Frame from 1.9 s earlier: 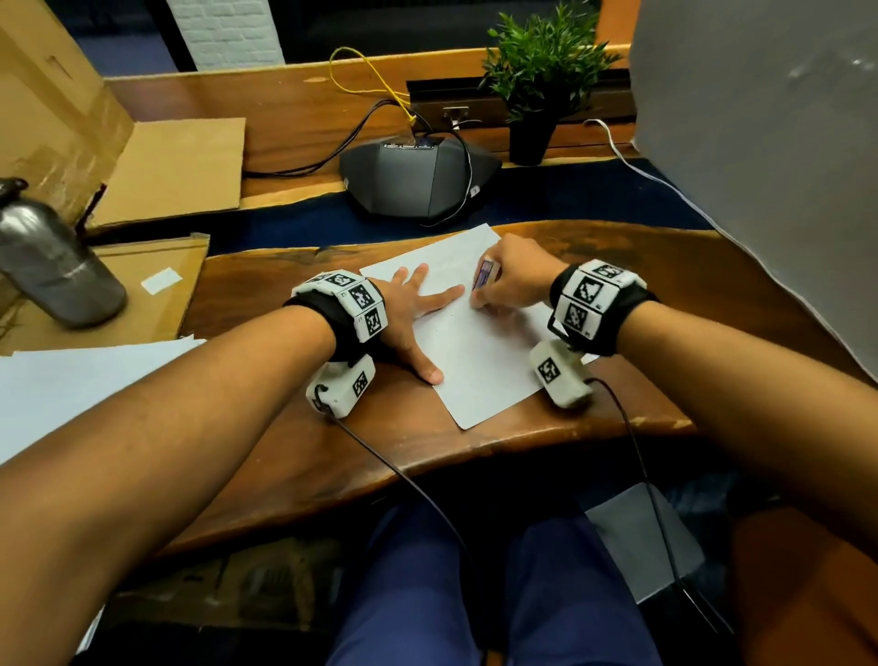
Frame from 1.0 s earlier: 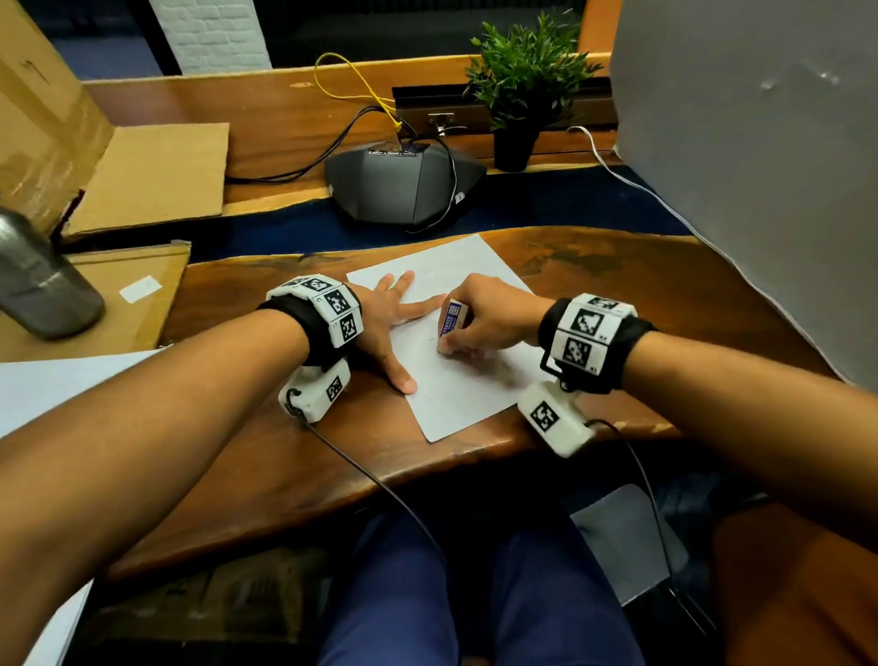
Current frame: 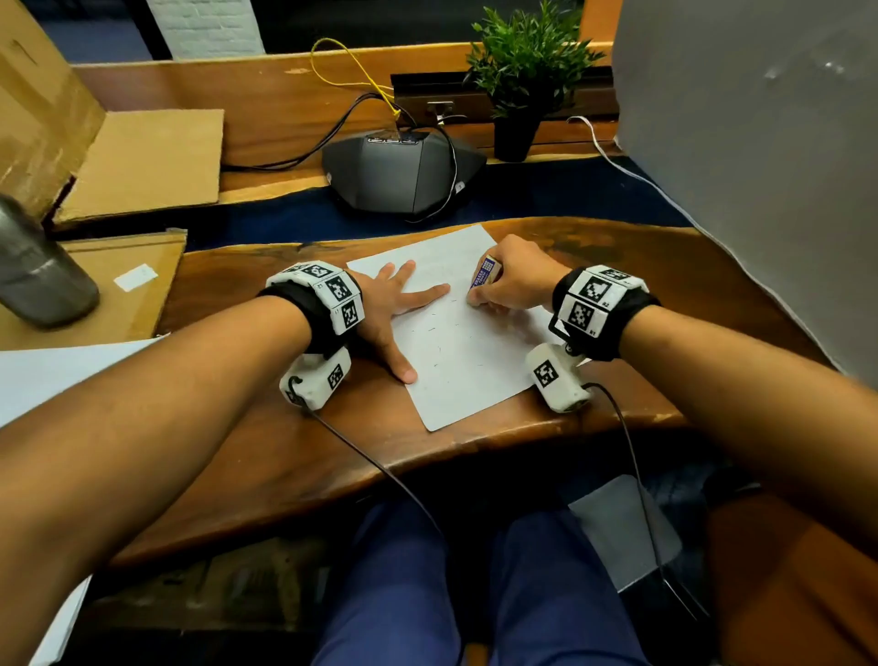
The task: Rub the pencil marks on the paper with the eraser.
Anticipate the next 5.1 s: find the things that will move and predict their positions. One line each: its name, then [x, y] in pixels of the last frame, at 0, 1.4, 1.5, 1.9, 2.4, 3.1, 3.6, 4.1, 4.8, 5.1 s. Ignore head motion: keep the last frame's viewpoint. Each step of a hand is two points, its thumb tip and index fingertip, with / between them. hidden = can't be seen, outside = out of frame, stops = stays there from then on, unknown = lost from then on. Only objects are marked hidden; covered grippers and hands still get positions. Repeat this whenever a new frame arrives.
white eraser in blue sleeve: [484, 273] [471, 305] [494, 274] [465, 313] [501, 287] [488, 286] [496, 284] [498, 290] [479, 300] [493, 289]
white paper sheet with pencil marks: [450, 320] [447, 327] [450, 328] [444, 335] stops
left hand: [412, 381]/[445, 285] [445, 376]/[467, 287] [447, 379]/[472, 286] [436, 385]/[466, 293] [418, 384]/[470, 292] [470, 382]/[475, 285] [468, 387]/[480, 288] [458, 393]/[481, 294] stops
right hand: [470, 299]/[480, 290] [461, 331]/[469, 317] [476, 307]/[485, 293] [459, 336]/[465, 324] [486, 314]/[495, 303] [475, 319]/[478, 308] [481, 320]/[486, 307] [482, 326]/[487, 313] [461, 334]/[471, 318] [474, 324]/[480, 312]

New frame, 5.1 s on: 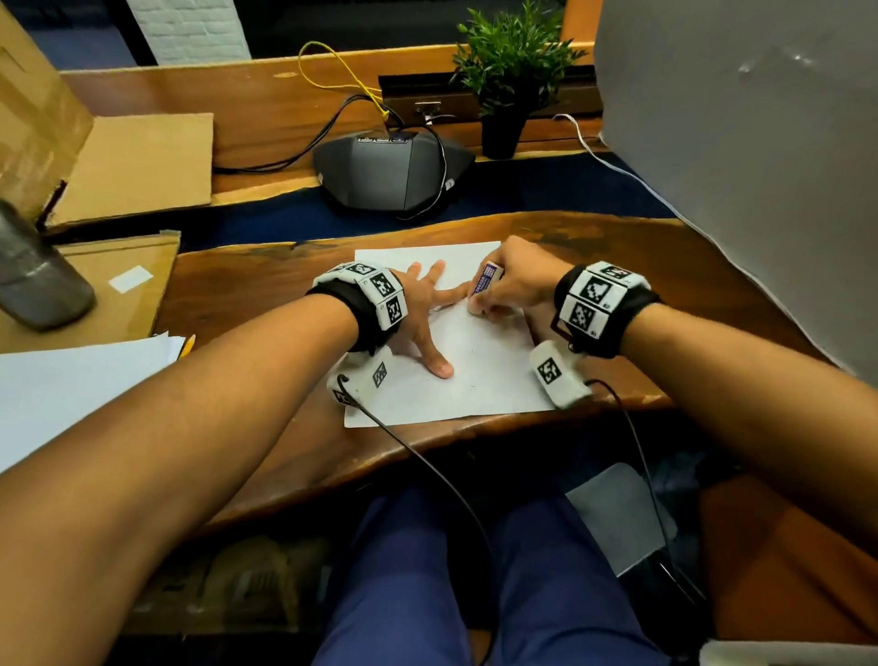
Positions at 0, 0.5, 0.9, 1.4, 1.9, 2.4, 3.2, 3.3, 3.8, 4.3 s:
white eraser in blue sleeve: [486, 280] [505, 301] [497, 327] [454, 276] [445, 336] [462, 283] [462, 314] [463, 333] [475, 292] [469, 335]
white paper sheet with pencil marks: [439, 328] [445, 329] [479, 326] [475, 316] stops
left hand: [451, 379]/[470, 284] [426, 364]/[455, 269] [426, 321]/[434, 251] [434, 382]/[443, 297] [432, 389]/[443, 298] [433, 388]/[445, 294] [436, 393]/[453, 297] stops
right hand: [468, 314]/[474, 303] [495, 330]/[496, 318] [486, 355]/[487, 340] [443, 309]/[453, 294] [440, 368]/[442, 352] [447, 318]/[456, 304] [452, 346]/[458, 330] [453, 367]/[457, 352] [459, 324]/[467, 309] [460, 369]/[464, 356]

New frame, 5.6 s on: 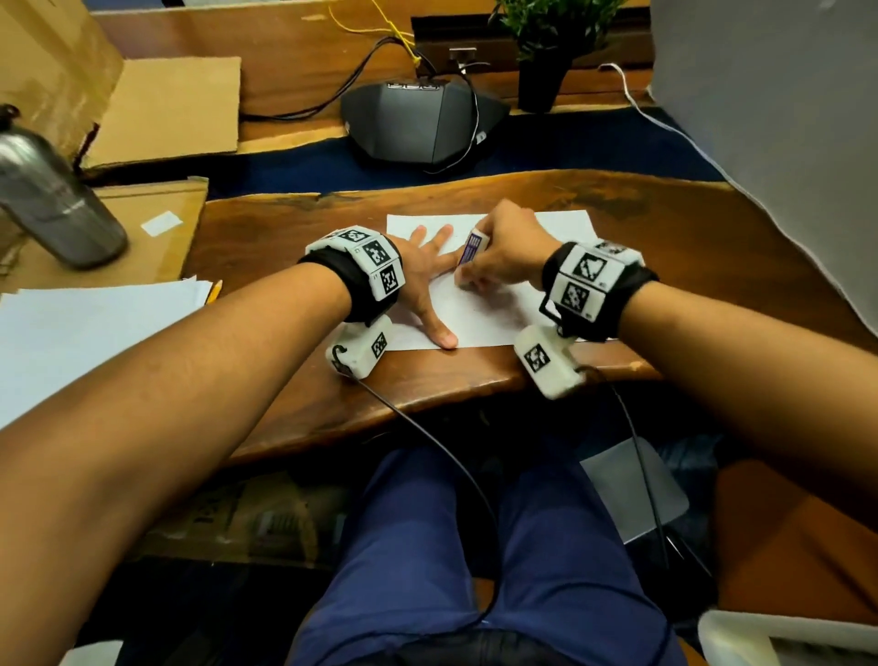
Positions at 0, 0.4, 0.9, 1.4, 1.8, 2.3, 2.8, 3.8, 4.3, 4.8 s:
white eraser in blue sleeve: [472, 249] [544, 249] [546, 250] [544, 249] [546, 249] [547, 249] [527, 257] [498, 296] [521, 280] [532, 270]
white paper sheet with pencil marks: [495, 276] [495, 276] [495, 276] [495, 276] [495, 276] [495, 276] [498, 276] [513, 278] stops
left hand: [450, 350]/[472, 252] [456, 327]/[467, 244] [497, 391]/[523, 333] [504, 395]/[524, 331] [509, 361]/[521, 303] [467, 332]/[490, 272] [473, 335]/[506, 257] [470, 343]/[510, 268] [472, 343]/[512, 259] [473, 342]/[515, 260]
right hand: [455, 283]/[469, 267] [516, 283]/[530, 270] [520, 280]/[531, 270] [519, 282]/[531, 270] [518, 283]/[533, 271] [521, 281]/[535, 270] [510, 286]/[521, 270] [487, 321]/[497, 309] [502, 311]/[513, 300] [506, 303]/[519, 290]

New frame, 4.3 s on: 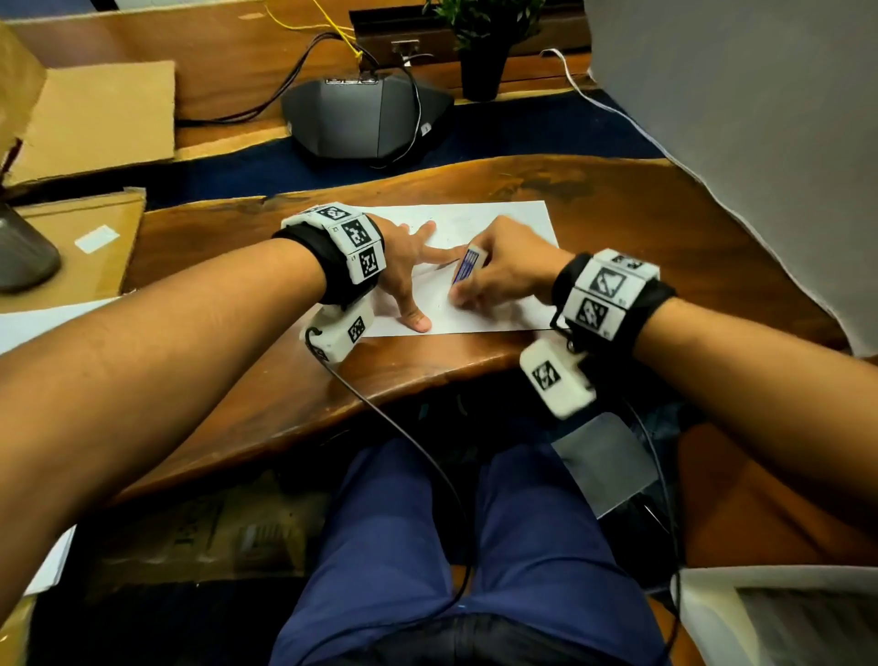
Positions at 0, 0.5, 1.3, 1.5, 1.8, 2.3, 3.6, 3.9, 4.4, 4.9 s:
white eraser in blue sleeve: [468, 266] [477, 255] [492, 249] [495, 249] [499, 246] [506, 236] [518, 233] [500, 227] [500, 211] [485, 249]
left hand: [424, 332]/[460, 246] [426, 331]/[464, 247] [424, 328]/[468, 241] [422, 332]/[469, 241] [423, 333]/[470, 242] [420, 335]/[469, 245] [453, 295]/[447, 230] [452, 312]/[466, 227] [449, 314]/[469, 226] [439, 325]/[471, 236]
right hand: [452, 298]/[463, 286] [456, 290]/[468, 276] [472, 286]/[481, 275] [475, 287]/[485, 277] [478, 282]/[487, 272] [485, 270]/[497, 262] [492, 266]/[504, 256] [483, 254]/[494, 243] [481, 240]/[491, 230] [472, 279]/[478, 268]

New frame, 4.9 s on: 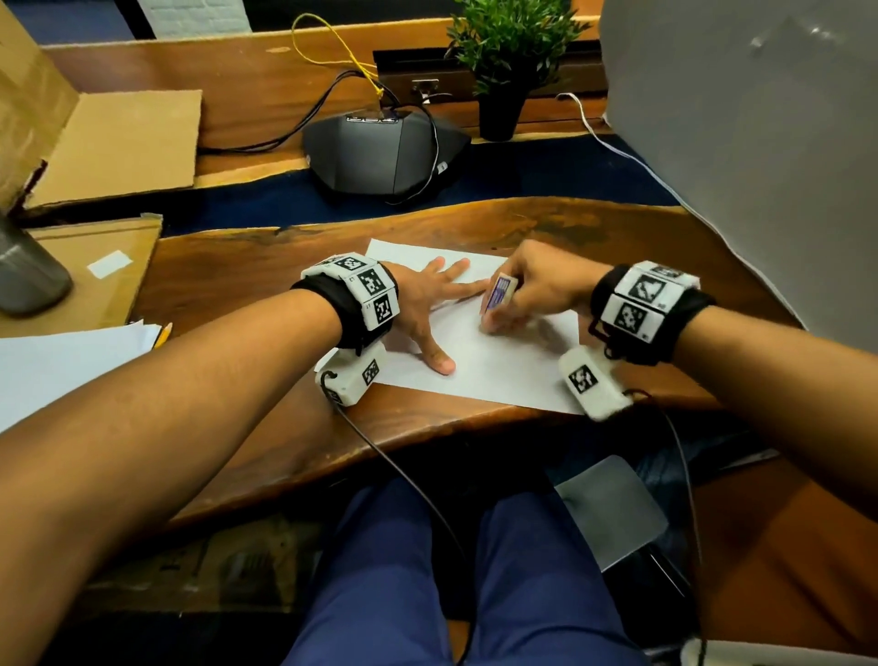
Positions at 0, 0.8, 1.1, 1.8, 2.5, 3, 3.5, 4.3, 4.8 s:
white eraser in blue sleeve: [498, 295] [480, 311] [476, 320] [497, 271] [474, 284] [549, 268] [553, 276] [554, 278] [517, 246]
left hand: [447, 371]/[484, 279] [445, 374]/[481, 282] [444, 374]/[481, 282] [445, 372]/[473, 270] [444, 369]/[470, 270] [445, 371]/[466, 267] [469, 363]/[490, 305] [491, 364]/[504, 303] [491, 353]/[468, 265]
right hand: [483, 326]/[490, 313] [472, 338]/[482, 325] [468, 344]/[477, 335] [478, 303]/[491, 288] [461, 313]/[472, 298] [525, 298]/[540, 288] [527, 305]/[541, 298] [529, 306]/[542, 300] [504, 274]/[508, 260]

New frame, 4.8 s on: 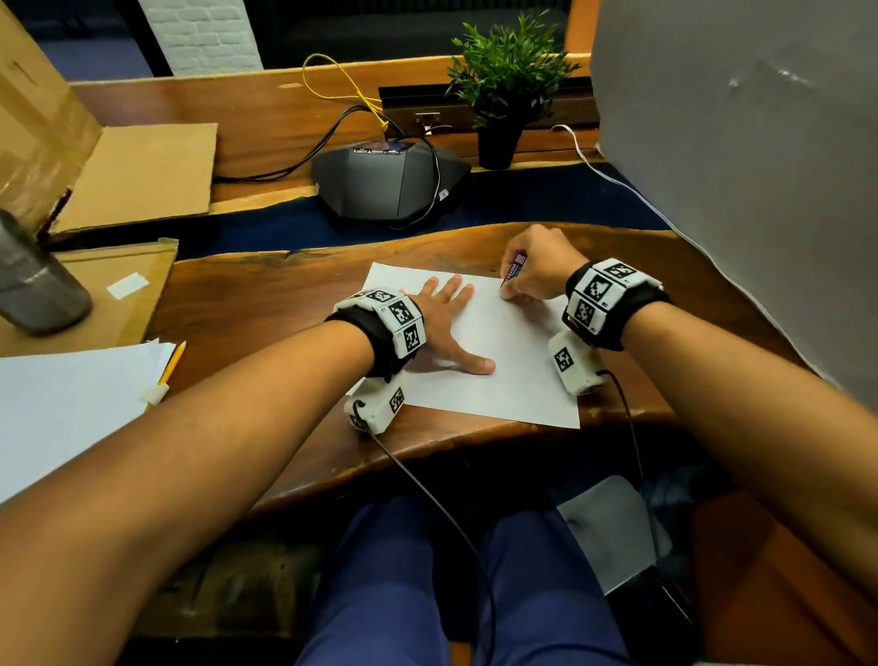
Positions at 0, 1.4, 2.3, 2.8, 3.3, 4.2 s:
white eraser in blue sleeve: [514, 268] [534, 281] [467, 262] [461, 255] [467, 274] [478, 269]
white paper sheet with pencil marks: [464, 342] [501, 340] [517, 322] stops
left hand: [491, 370]/[468, 286] [475, 342]/[431, 334] [454, 344]/[447, 264] [454, 345]/[449, 266] [462, 347]/[450, 273] [454, 345]/[457, 260]
right hand: [503, 295]/[506, 281] [528, 299]/[530, 285] [455, 289]/[464, 281] [449, 285]/[456, 277] [457, 301]/[464, 293] [467, 298]/[473, 288]

